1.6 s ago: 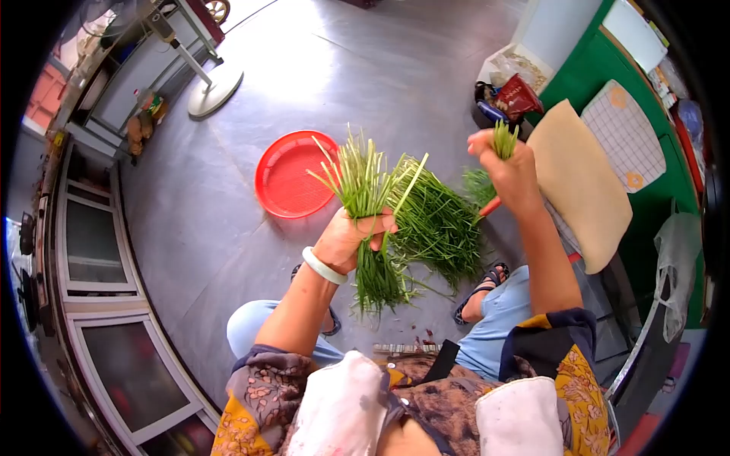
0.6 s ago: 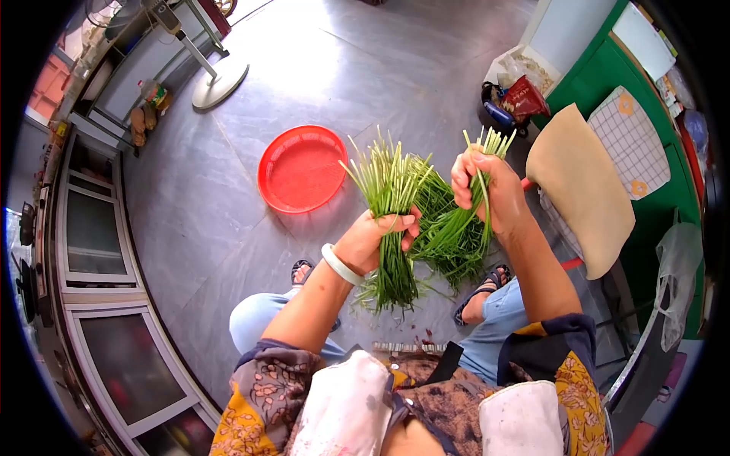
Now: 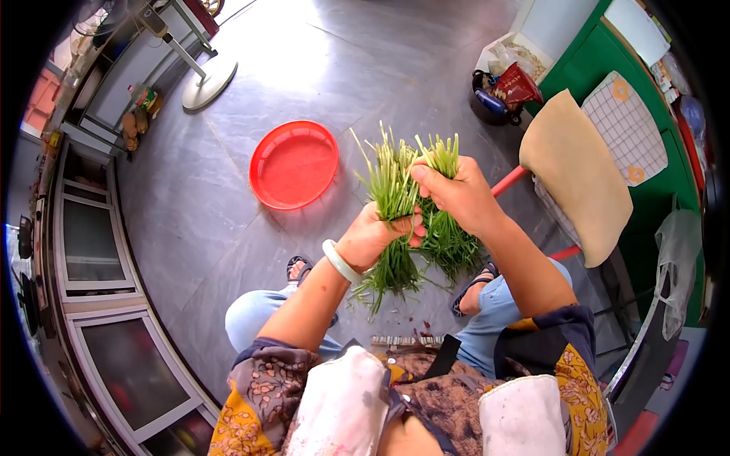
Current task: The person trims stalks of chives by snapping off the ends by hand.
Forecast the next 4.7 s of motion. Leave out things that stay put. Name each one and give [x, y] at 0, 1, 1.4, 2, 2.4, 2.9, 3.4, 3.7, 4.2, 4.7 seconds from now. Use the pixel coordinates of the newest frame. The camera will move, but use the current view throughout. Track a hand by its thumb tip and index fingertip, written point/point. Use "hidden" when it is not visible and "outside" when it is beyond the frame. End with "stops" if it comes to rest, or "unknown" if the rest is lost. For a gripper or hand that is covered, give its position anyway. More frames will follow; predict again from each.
thick bunch of chives with pale stems: [394, 217] [310, 221] [334, 231] [364, 215] [366, 217] [354, 220] [370, 221] [375, 220] [369, 223] [366, 223]
slimmer bunch of trimmed green chives: [444, 192] [506, 179] [487, 189] [424, 202] [433, 200] [481, 164] [427, 205] [425, 203] [427, 209] [451, 192]
left hand: [420, 219]/[420, 211] [300, 192]/[302, 190] [334, 197]/[337, 199] [387, 205]/[376, 200] [390, 208]/[386, 199] [371, 205]/[371, 201] [387, 210]/[388, 204] [400, 212]/[400, 203] [388, 209]/[389, 210] [387, 211]/[387, 209]
right hand: [419, 172]/[416, 180] [534, 117]/[522, 125] [476, 138]/[473, 147] [394, 191]/[394, 198] [408, 182]/[412, 185] [460, 141]/[460, 148] [404, 186]/[405, 191] [398, 196]/[398, 207] [403, 201]/[397, 202] [428, 167]/[419, 169]

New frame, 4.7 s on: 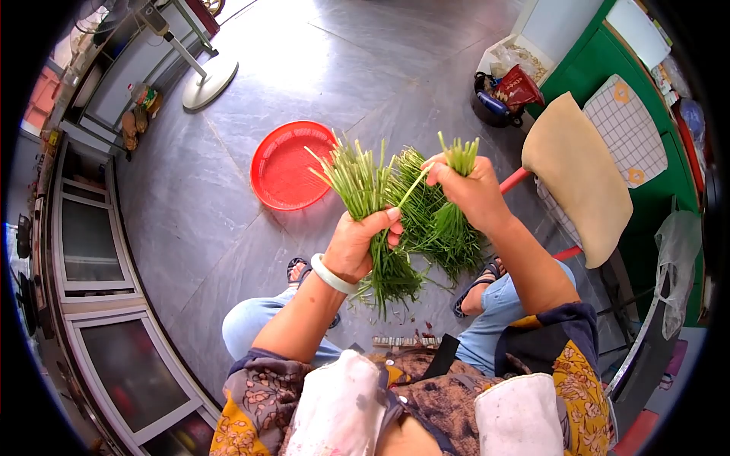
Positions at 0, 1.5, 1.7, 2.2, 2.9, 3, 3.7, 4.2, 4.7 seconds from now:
thick bunch of chives with pale stems: [373, 223] [387, 231] [387, 232] [381, 234] [361, 217] [361, 217] [385, 229] [378, 229] [336, 212]
slimmer bunch of trimmed green chives: [457, 194] [474, 185] [486, 179] [495, 171] [498, 163] [495, 166] [463, 195] [500, 169] [522, 169]
left hand: [394, 212]/[394, 210] [410, 227]/[410, 231] [410, 226]/[410, 233] [404, 229]/[404, 232] [386, 204]/[382, 198] [384, 203]/[381, 199] [409, 231]/[416, 220] [397, 231]/[399, 225] [340, 180]/[340, 188]
right hand: [435, 168]/[426, 171] [502, 118]/[494, 123] [518, 113]/[509, 117] [544, 110]/[536, 110] [541, 109]/[530, 104] [535, 108]/[522, 103] [442, 172]/[436, 168] [515, 112]/[510, 115] [529, 118]/[521, 118]

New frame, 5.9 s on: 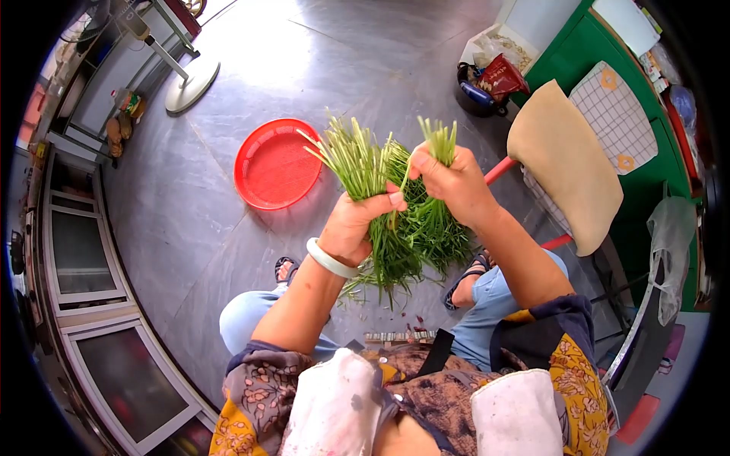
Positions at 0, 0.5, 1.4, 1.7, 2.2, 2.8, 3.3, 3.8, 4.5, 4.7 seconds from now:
thick bunch of chives with pale stems: [374, 205] [374, 207] [376, 219] [372, 218] [358, 216] [377, 218] [369, 212] [378, 215] [382, 225] [367, 217]
slimmer bunch of trimmed green chives: [438, 186] [429, 193] [434, 192] [427, 191] [445, 184] [441, 204] [461, 177] [449, 183] [480, 168] [487, 158]
left hand: [395, 195]/[395, 188] [395, 197]/[392, 188] [384, 200]/[383, 194] [386, 199]/[383, 193] [368, 193]/[369, 188] [390, 197]/[392, 196] [387, 197]/[390, 197] [400, 207]/[404, 211] [406, 227]/[404, 233] [386, 198]/[386, 209]
right hand: [417, 157]/[416, 168] [401, 179]/[399, 184] [414, 185]/[419, 186] [412, 183]/[419, 180] [426, 180]/[426, 179] [406, 202]/[401, 205] [458, 134]/[448, 148] [452, 130]/[443, 145] [530, 99]/[517, 104] [536, 100]/[523, 105]

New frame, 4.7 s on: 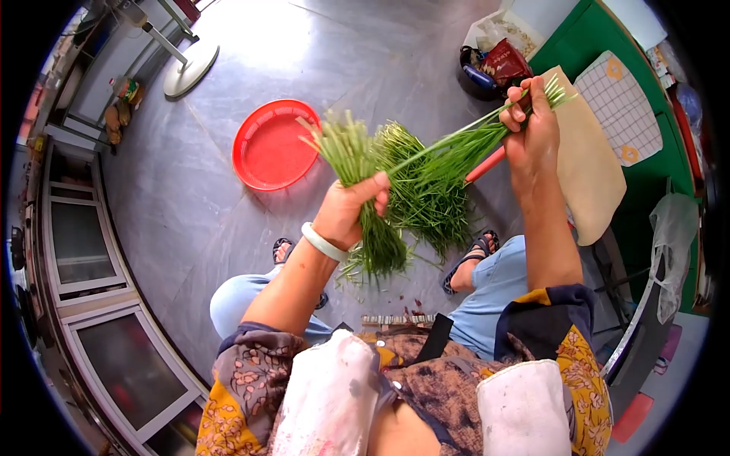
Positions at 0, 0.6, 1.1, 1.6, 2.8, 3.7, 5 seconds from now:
thick bunch of chives with pale stems: [363, 194] [362, 192] [378, 194] [385, 196] [379, 201] [348, 202] [370, 198]
slimmer bunch of trimmed green chives: [488, 137] [480, 139] [448, 166] [436, 176] [437, 169] [513, 138] [472, 157]
left hand: [382, 175]/[382, 186] [387, 183]/[390, 173] [399, 194]/[399, 192] [400, 198]/[391, 188] [403, 199]/[407, 184] [363, 204]/[365, 189] [398, 203]/[399, 194]
right hand: [540, 80]/[526, 84] [475, 99]/[461, 118] [422, 144]/[415, 145] [412, 167]/[407, 166] [412, 151]/[409, 144] [543, 78]/[533, 88] [471, 91]/[467, 107]

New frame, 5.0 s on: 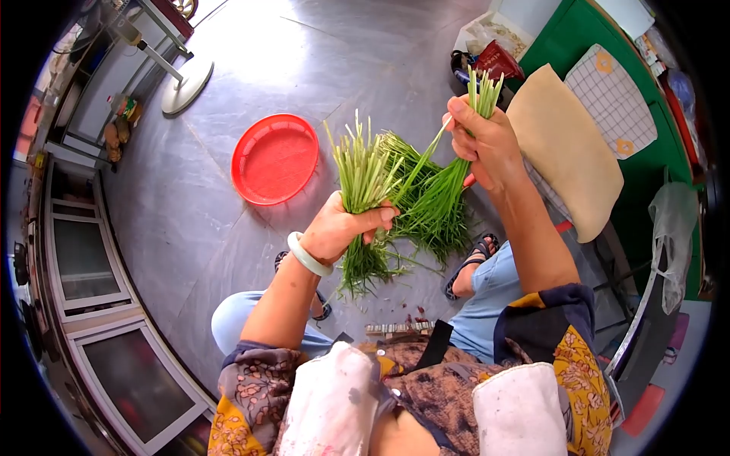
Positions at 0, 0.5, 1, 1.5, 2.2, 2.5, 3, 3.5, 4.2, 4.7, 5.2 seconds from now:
thick bunch of chives with pale stems: [362, 211] [330, 220] [336, 205] [353, 203] [349, 203] [333, 205] [350, 204] [351, 206] [349, 208] [343, 206] [361, 206]
slimmer bunch of trimmed green chives: [460, 165] [503, 147] [457, 171] [423, 180] [435, 170] [453, 160] [414, 189] [411, 196] [426, 188] [443, 184] [416, 194]
left hand: [389, 214]/[390, 206] [352, 214]/[352, 208] [360, 188]/[357, 182] [382, 193]/[379, 184] [375, 188]/[370, 183] [353, 185]/[353, 183] [374, 189]/[372, 185] [373, 194]/[375, 193] [373, 195]/[373, 196] [365, 194]/[366, 194] [387, 195]/[391, 190]
right hand: [454, 99]/[452, 116] [530, 78]/[523, 89] [442, 121]/[441, 133] [397, 153]/[399, 159] [411, 143]/[415, 151] [433, 144]/[435, 146] [388, 175]/[389, 180] [386, 186]/[379, 190] [402, 172]/[397, 177] [421, 187]/[426, 184] [395, 173]/[389, 181]

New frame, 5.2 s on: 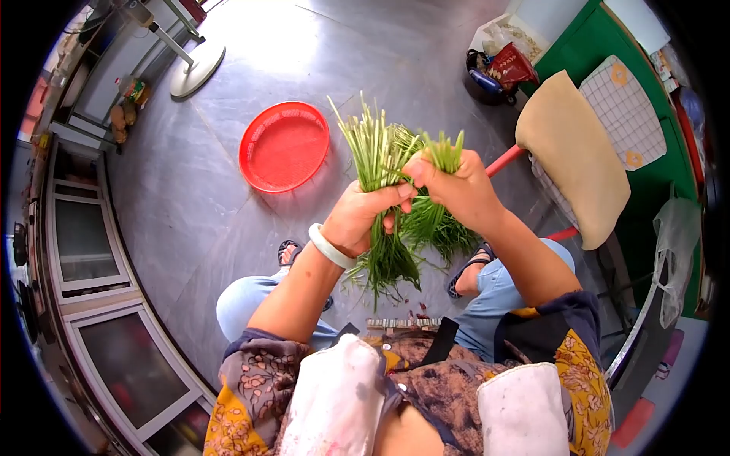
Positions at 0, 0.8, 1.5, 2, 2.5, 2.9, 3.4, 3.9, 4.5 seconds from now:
thick bunch of chives with pale stems: [380, 197] [380, 209] [364, 204] [349, 195] [370, 198] [372, 197] [356, 199] [373, 200] [390, 208]
slimmer bunch of trimmed green chives: [437, 188] [478, 159] [510, 140] [506, 139] [482, 161] [473, 164] [480, 162] [462, 188] [446, 179]
left hand: [407, 187]/[410, 183] [403, 203]/[404, 210] [382, 183]/[381, 186] [362, 167]/[360, 163] [396, 184]/[402, 178] [401, 189]/[400, 187] [373, 171]/[372, 169] [400, 192]/[403, 184] [416, 216]/[417, 201]
right hand: [417, 166]/[410, 173] [520, 87]/[504, 94] [560, 85]/[544, 86] [562, 88]/[546, 88] [532, 93]/[514, 100] [510, 97]/[493, 104] [515, 113]/[497, 117] [441, 151]/[436, 154] [420, 150]/[418, 157]

